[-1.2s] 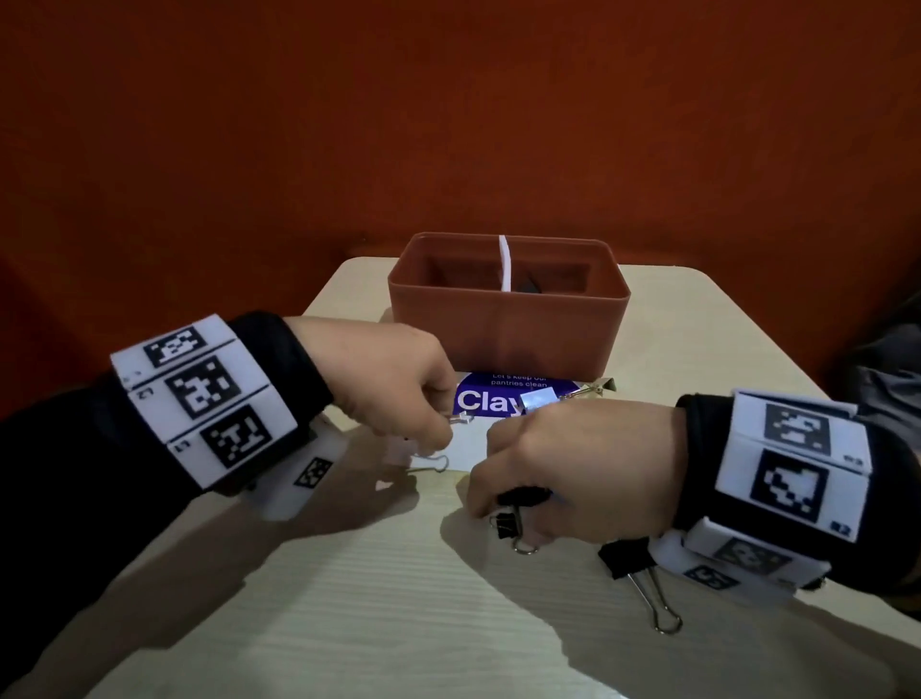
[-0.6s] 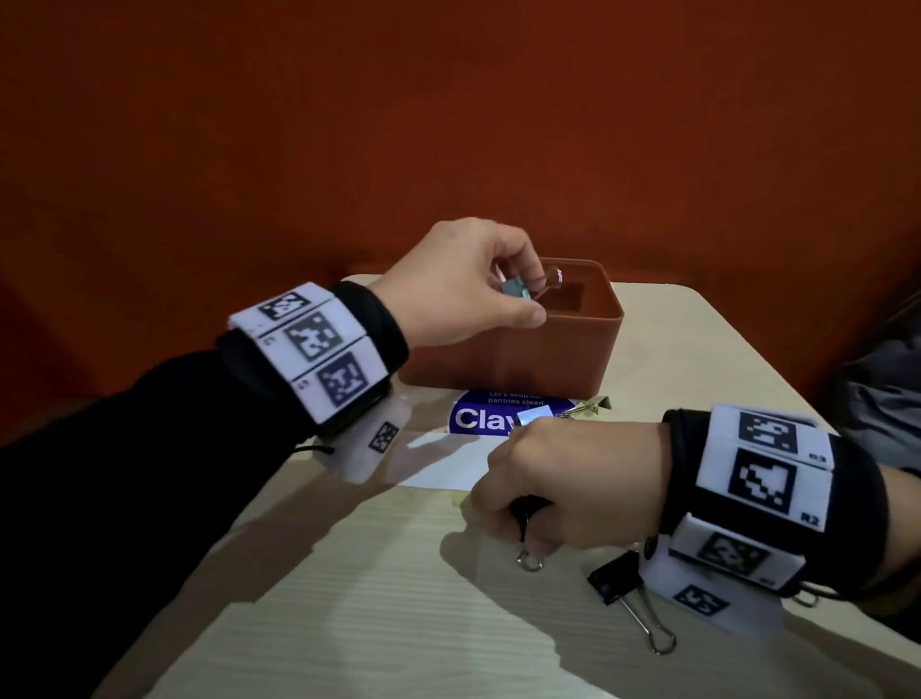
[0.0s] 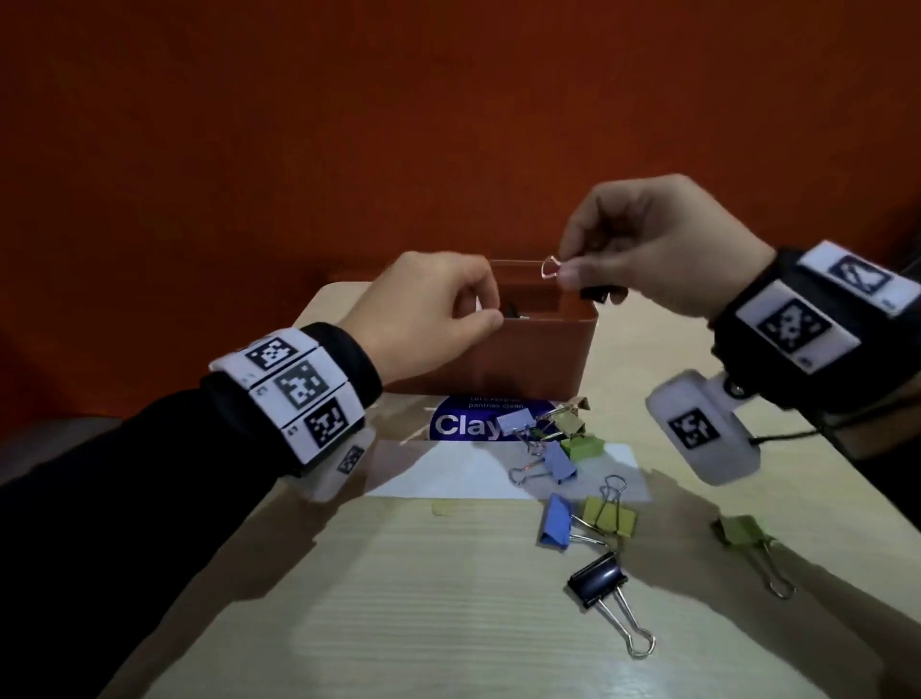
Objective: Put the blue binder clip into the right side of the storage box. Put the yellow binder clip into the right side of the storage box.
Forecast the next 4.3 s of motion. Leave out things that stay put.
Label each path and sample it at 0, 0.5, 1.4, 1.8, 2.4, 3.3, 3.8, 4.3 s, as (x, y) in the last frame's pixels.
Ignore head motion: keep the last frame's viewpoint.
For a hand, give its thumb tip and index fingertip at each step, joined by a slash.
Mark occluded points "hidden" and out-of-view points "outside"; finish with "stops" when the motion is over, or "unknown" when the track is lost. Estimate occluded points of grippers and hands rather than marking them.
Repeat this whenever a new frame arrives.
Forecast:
small black binder clips: (593, 290) (558, 256) hidden hidden hidden hidden hidden hidden
pale yellow binder clips: (568, 421) (568, 421) (574, 419) (568, 424) (596, 419) (585, 279) hidden hidden
light blue binder clip: (557, 463) (557, 463) (557, 463) (557, 463) (557, 463) (522, 449) (515, 455) (504, 280)
green binder clip: (583, 448) (583, 448) (583, 448) (583, 448) (583, 448) (583, 448) (583, 448) (601, 465)
left hand: (503, 313)/(498, 309) (518, 402)/(519, 396) (502, 448)/(499, 410) (494, 441)/(512, 420) (551, 436)/(540, 430) (506, 480)/(543, 462) (514, 465)/(510, 444) (533, 301)/(537, 285)
right hand: (554, 279)/(566, 260) (543, 233)/(544, 230) (584, 420)/(524, 407) (583, 421)/(537, 419) (589, 446)/(582, 406) (579, 293)/(588, 266) (567, 314)/(567, 276) (600, 456)/(564, 433)

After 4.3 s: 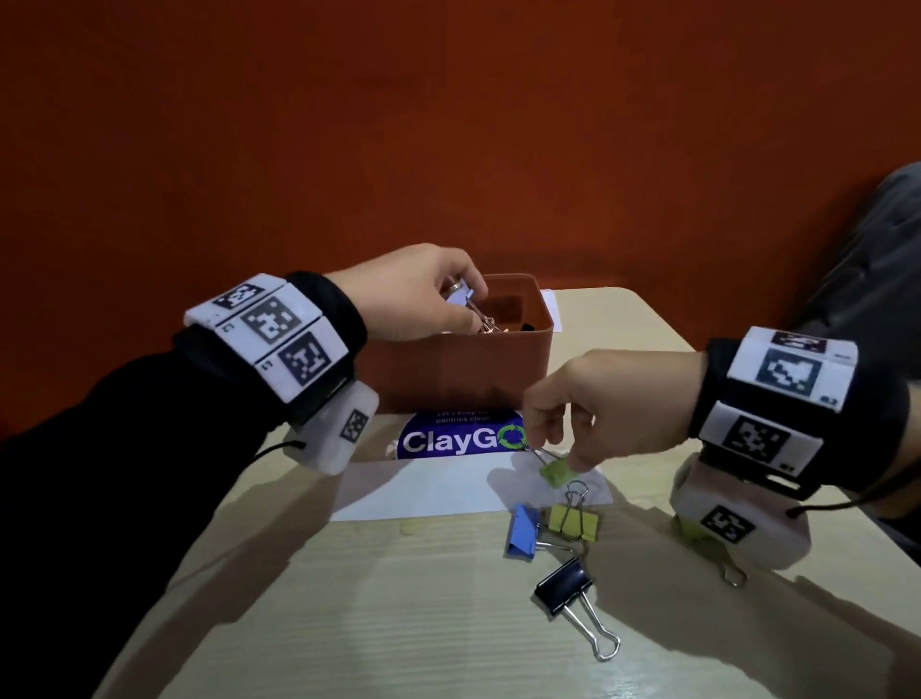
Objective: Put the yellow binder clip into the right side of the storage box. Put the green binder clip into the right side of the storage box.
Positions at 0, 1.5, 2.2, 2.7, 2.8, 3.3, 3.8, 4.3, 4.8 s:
green binder clip: (557, 471) (566, 474) (584, 453) (653, 425) (668, 438) (668, 461) (668, 483) (625, 403) (509, 236)
yellow binder clip: (573, 522) (585, 499) hidden hidden hidden hidden hidden hidden hidden
blue binder clip: (524, 532) (522, 534) (529, 482) (566, 523) (562, 523) (524, 448) (490, 382) (460, 322) (458, 325)
large black binder clip: (563, 585) (563, 585) (563, 585) (561, 553) (556, 546) (511, 341) hidden hidden hidden
green binder clip: (692, 530) (692, 530) (692, 530) (692, 530) (692, 530) (711, 540) (713, 546) (637, 461) (478, 305)
left hand: (488, 315)/(491, 298) (520, 519)/(560, 507) (541, 509)/(531, 500) (580, 578)/(598, 529) (575, 552)/(588, 517) (532, 348)/(537, 336) (498, 318)/(470, 261) (491, 331)/(470, 308) (478, 343)/(454, 337)
right hand: (561, 462)/(525, 441) (593, 481)/(525, 468) (584, 481)/(546, 470) (667, 446)/(644, 471) (646, 473)/(657, 481) (652, 550)/(689, 507) (654, 555)/(664, 512) (594, 469)/(619, 431) (450, 260)/(493, 257)

